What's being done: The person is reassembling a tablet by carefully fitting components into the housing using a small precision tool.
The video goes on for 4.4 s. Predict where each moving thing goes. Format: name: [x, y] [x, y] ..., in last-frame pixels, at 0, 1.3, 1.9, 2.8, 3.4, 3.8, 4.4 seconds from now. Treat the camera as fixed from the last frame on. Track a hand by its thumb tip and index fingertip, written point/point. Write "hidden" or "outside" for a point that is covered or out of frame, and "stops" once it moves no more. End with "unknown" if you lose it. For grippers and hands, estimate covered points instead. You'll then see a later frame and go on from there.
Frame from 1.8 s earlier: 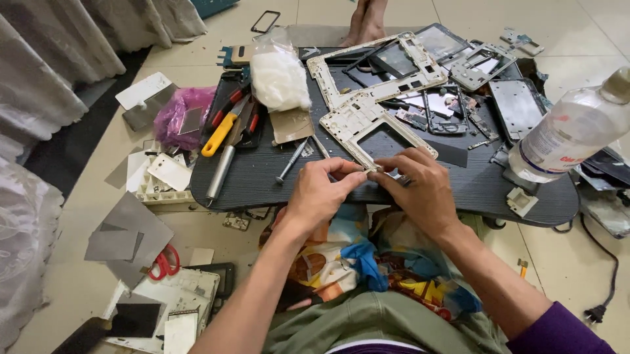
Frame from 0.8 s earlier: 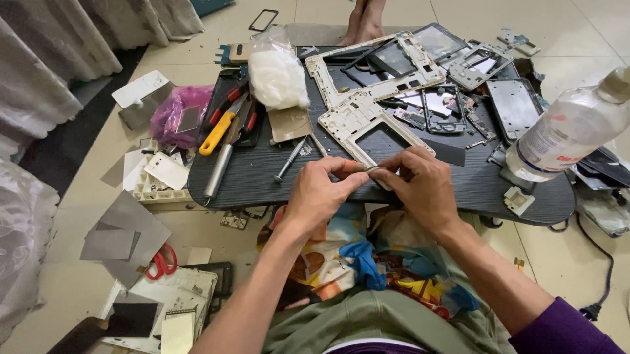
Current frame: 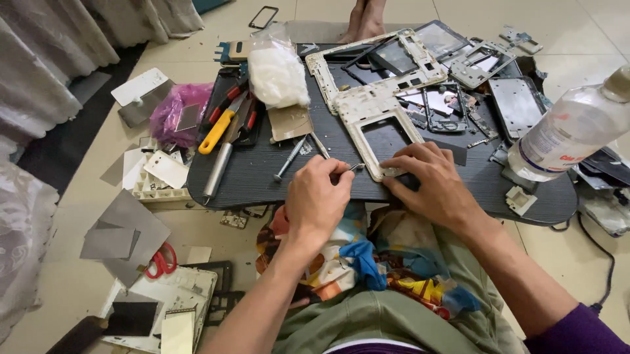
small white tablet housing frame: [380, 131] [380, 130] [380, 131] [419, 133] [419, 133] [419, 134] [413, 129]
metal tweezers: [348, 170] [361, 184] [345, 163] [344, 156] [349, 156] [351, 161] [352, 160]
left hand: [348, 177]/[347, 175] [364, 189]/[361, 186] [347, 167]/[343, 165] [346, 160]/[343, 158] [352, 160]/[350, 158] [356, 166]/[353, 164] [356, 165]/[353, 164]
right hand: [388, 182]/[385, 167] [386, 176]/[385, 165] [409, 178]/[402, 160] [374, 166]/[375, 145] [375, 167]/[374, 146] [377, 172]/[373, 147] [387, 172]/[383, 158]

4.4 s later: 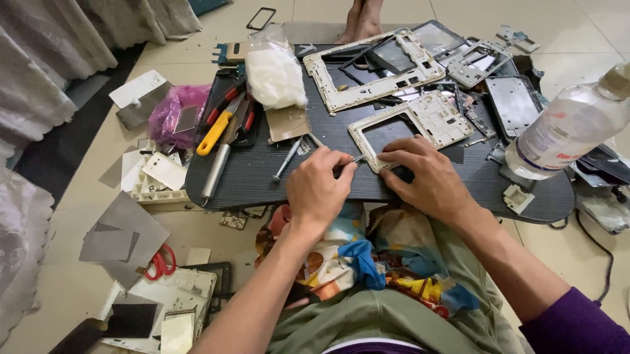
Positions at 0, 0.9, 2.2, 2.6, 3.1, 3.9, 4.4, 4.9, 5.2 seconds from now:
small white tablet housing frame: [409, 131] [412, 130] [407, 141] [406, 144] [405, 143] [407, 144] [406, 144] [404, 145] [412, 141]
metal tweezers: [349, 162] [358, 175] [346, 164] [343, 166] [339, 168] [342, 170] [342, 169] [355, 172] [347, 166]
left hand: [353, 167]/[350, 166] [361, 179]/[358, 177] [352, 169]/[348, 167] [348, 171]/[344, 170] [342, 173]/[339, 171] [347, 176]/[342, 173] [346, 175]/[343, 172] [360, 179]/[356, 175] [350, 172]/[346, 169]
right hand: [384, 173]/[380, 160] [385, 171]/[380, 159] [382, 166]/[377, 157] [377, 166]/[376, 157] [377, 166]/[376, 157] [378, 165]/[376, 156] [377, 166]/[375, 158] [379, 168]/[372, 157] [396, 175]/[392, 155]

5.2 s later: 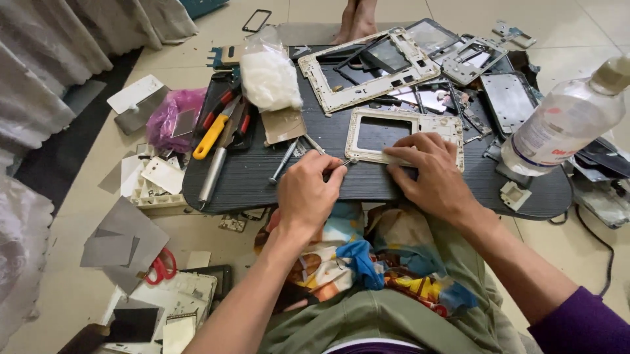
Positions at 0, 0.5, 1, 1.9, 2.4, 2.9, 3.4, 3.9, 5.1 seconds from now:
metal tweezers: [341, 165] [343, 160] [342, 161] [341, 162] [354, 160] [348, 153] [358, 161] [350, 154] [360, 161]
left hand: [344, 171]/[340, 169] [346, 166]/[344, 165] [344, 169]/[342, 170] [337, 165]/[339, 166] [342, 158]/[342, 165] [346, 158]/[343, 156] [351, 160]/[357, 171] [355, 161]/[350, 161] [351, 168]/[354, 169]
right hand: [390, 173]/[386, 153] [387, 165]/[377, 156] [385, 165]/[377, 156] [387, 165]/[376, 158] [386, 168]/[377, 163] [389, 166]/[381, 162] [389, 167]/[381, 163] [386, 168]/[379, 163] [382, 170]/[375, 162]

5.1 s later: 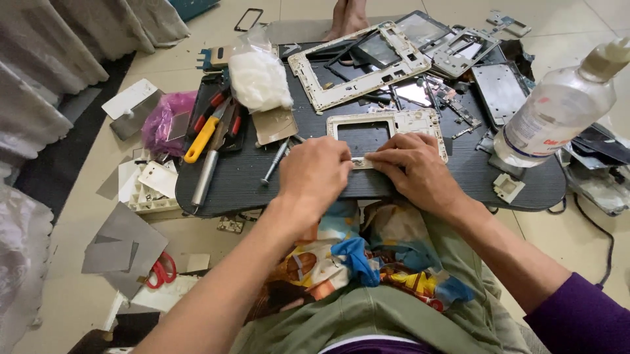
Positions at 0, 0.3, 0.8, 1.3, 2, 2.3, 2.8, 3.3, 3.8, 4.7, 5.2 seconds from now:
left hand: [344, 167]/[347, 167] [353, 167]/[354, 171] [347, 170]/[344, 166] [347, 174]/[349, 173] [343, 163]/[359, 166] [350, 166]/[354, 165] [354, 167]/[360, 169] [351, 172]/[354, 168] [358, 165]/[362, 170] [360, 171]/[361, 166] [356, 170]/[366, 164]
right hand: [375, 167]/[368, 159] [379, 166]/[372, 163] [386, 160]/[381, 139] [392, 164]/[386, 150] [393, 165]/[385, 154] [394, 165]/[386, 155] [393, 167]/[386, 156] stops

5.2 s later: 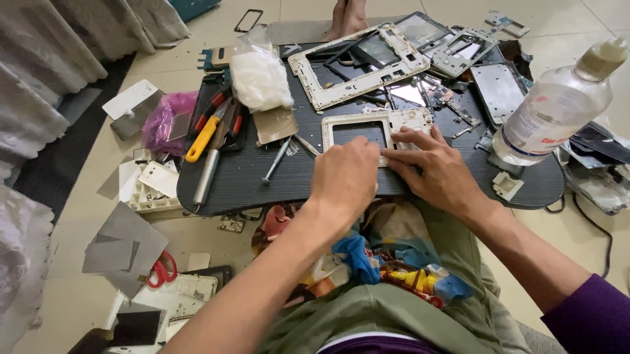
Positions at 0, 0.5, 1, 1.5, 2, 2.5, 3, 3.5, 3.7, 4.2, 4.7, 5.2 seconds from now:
small white tablet housing frame: [379, 139] [378, 138] [375, 138] [370, 145] [367, 158] [368, 158] [371, 156] [367, 156] stops
metal tweezers: [361, 161] [363, 161] [358, 162] [358, 167] [373, 172] [372, 160] [370, 151] hidden hidden hidden hidden [372, 161]
left hand: [357, 167]/[367, 162] [365, 168]/[364, 167] [356, 166]/[358, 169] [359, 173]/[356, 171] [375, 176]/[376, 173] [371, 163]/[371, 163] [367, 152]/[368, 156] [367, 163]/[373, 158] [367, 163]/[374, 157] [366, 165]/[373, 159] [366, 157]/[373, 157] [362, 171]/[369, 157]
right hand: [391, 164]/[382, 154] [390, 163]/[382, 153] [399, 160]/[398, 129] [391, 168]/[393, 152] [392, 172]/[391, 163] [394, 164]/[394, 159] [394, 161]/[395, 155] [391, 162]/[396, 158] [391, 161]/[395, 159] [391, 160]/[395, 159] [391, 160]/[395, 161] [388, 155]/[391, 153]

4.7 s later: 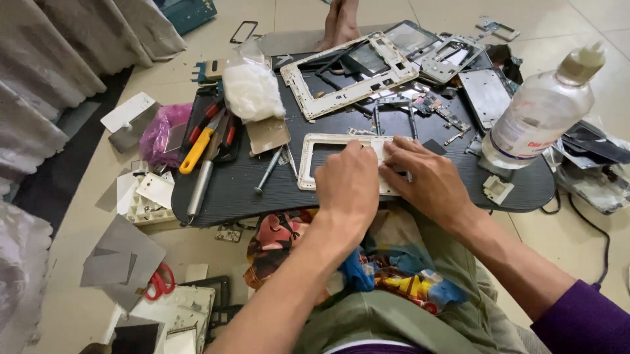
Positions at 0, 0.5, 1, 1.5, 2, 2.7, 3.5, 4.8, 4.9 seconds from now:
small white tablet housing frame: [358, 164] [356, 165] [357, 166] [361, 157] [347, 188] [353, 190] [350, 180] stops
metal tweezers: hidden [363, 169] [345, 157] [327, 151] [314, 163] [319, 163] [315, 161] [325, 157] [328, 162]
left hand: [358, 166]/[365, 166] [353, 180]/[360, 165] [351, 162]/[349, 140] [352, 149]/[347, 134] [325, 158]/[313, 124] [346, 168]/[338, 162] [347, 162]/[337, 156] [352, 162]/[349, 162] [354, 162]/[353, 164]
right hand: [382, 167]/[386, 169] [379, 163]/[382, 161] [378, 152]/[381, 151] [386, 131]/[389, 131] [363, 144]/[366, 148] [371, 153]/[374, 147] [414, 129]/[417, 130] [373, 155]/[374, 153] [373, 156]/[375, 155]

